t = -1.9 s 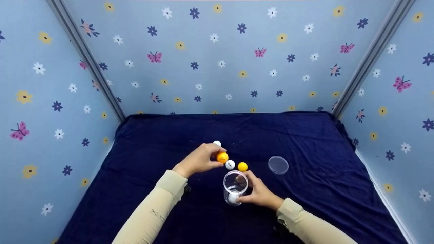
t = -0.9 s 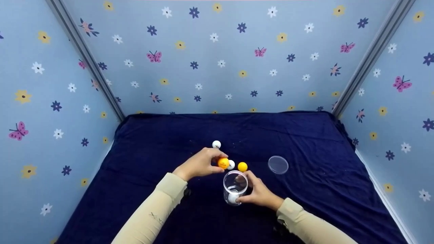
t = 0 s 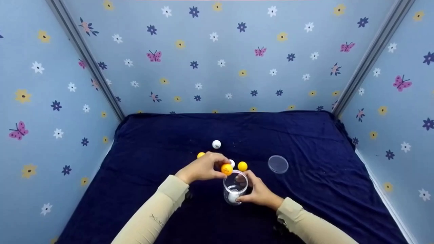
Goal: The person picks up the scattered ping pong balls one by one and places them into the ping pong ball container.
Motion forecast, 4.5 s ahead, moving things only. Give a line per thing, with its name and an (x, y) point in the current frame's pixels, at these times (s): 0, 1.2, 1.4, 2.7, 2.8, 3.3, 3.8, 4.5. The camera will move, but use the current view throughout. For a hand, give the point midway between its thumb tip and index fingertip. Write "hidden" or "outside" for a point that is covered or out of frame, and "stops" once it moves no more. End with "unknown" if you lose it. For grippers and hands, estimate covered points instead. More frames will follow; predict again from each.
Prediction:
orange ping pong ball: (227, 169) (233, 179) (233, 180) (233, 181) (233, 181) (233, 186) stops
left hand: (224, 167) (230, 177) (230, 177) (229, 178) (229, 178) (229, 177) (228, 170) (224, 161)

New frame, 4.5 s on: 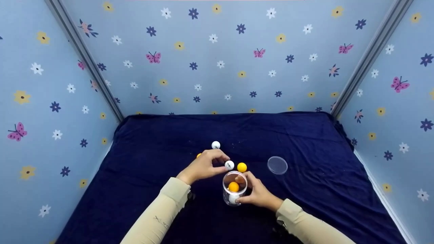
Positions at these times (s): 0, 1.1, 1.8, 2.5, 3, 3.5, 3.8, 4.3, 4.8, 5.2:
left hand: (223, 162) (210, 156) (204, 156) (201, 155) stops

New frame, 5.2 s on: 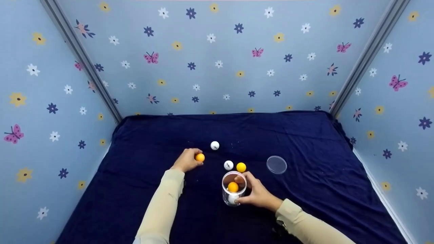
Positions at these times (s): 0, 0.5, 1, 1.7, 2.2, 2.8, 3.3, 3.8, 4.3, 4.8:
orange ping pong ball: (200, 157) (201, 155) (202, 155) (202, 152) (205, 153) (208, 153) (213, 156) (217, 158) (220, 160) (225, 164)
left hand: (199, 154) (200, 152) (200, 152) (201, 150) (204, 150) (207, 152) (212, 154) (216, 156) (219, 158) (223, 161)

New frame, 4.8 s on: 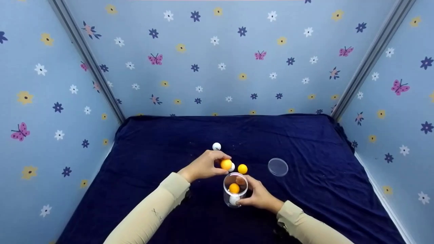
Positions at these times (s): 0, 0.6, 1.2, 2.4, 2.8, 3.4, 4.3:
orange ping pong ball: (227, 165) (231, 170) (232, 179) (229, 189) stops
left hand: (225, 162) (229, 169) (230, 177) (229, 182) (231, 176) (231, 163) (225, 153)

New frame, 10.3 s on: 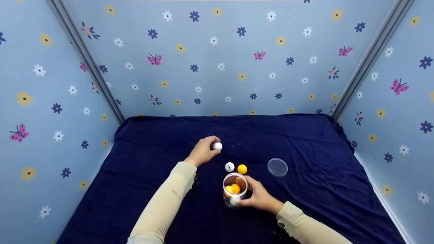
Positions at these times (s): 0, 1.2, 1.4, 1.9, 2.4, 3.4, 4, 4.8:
white ping pong ball: (217, 146) (228, 151) (229, 153) (228, 157) (230, 162) (232, 175) (232, 180) (232, 182)
left hand: (215, 144) (226, 150) (226, 151) (226, 156) (228, 161) (229, 173) (229, 178) (229, 180)

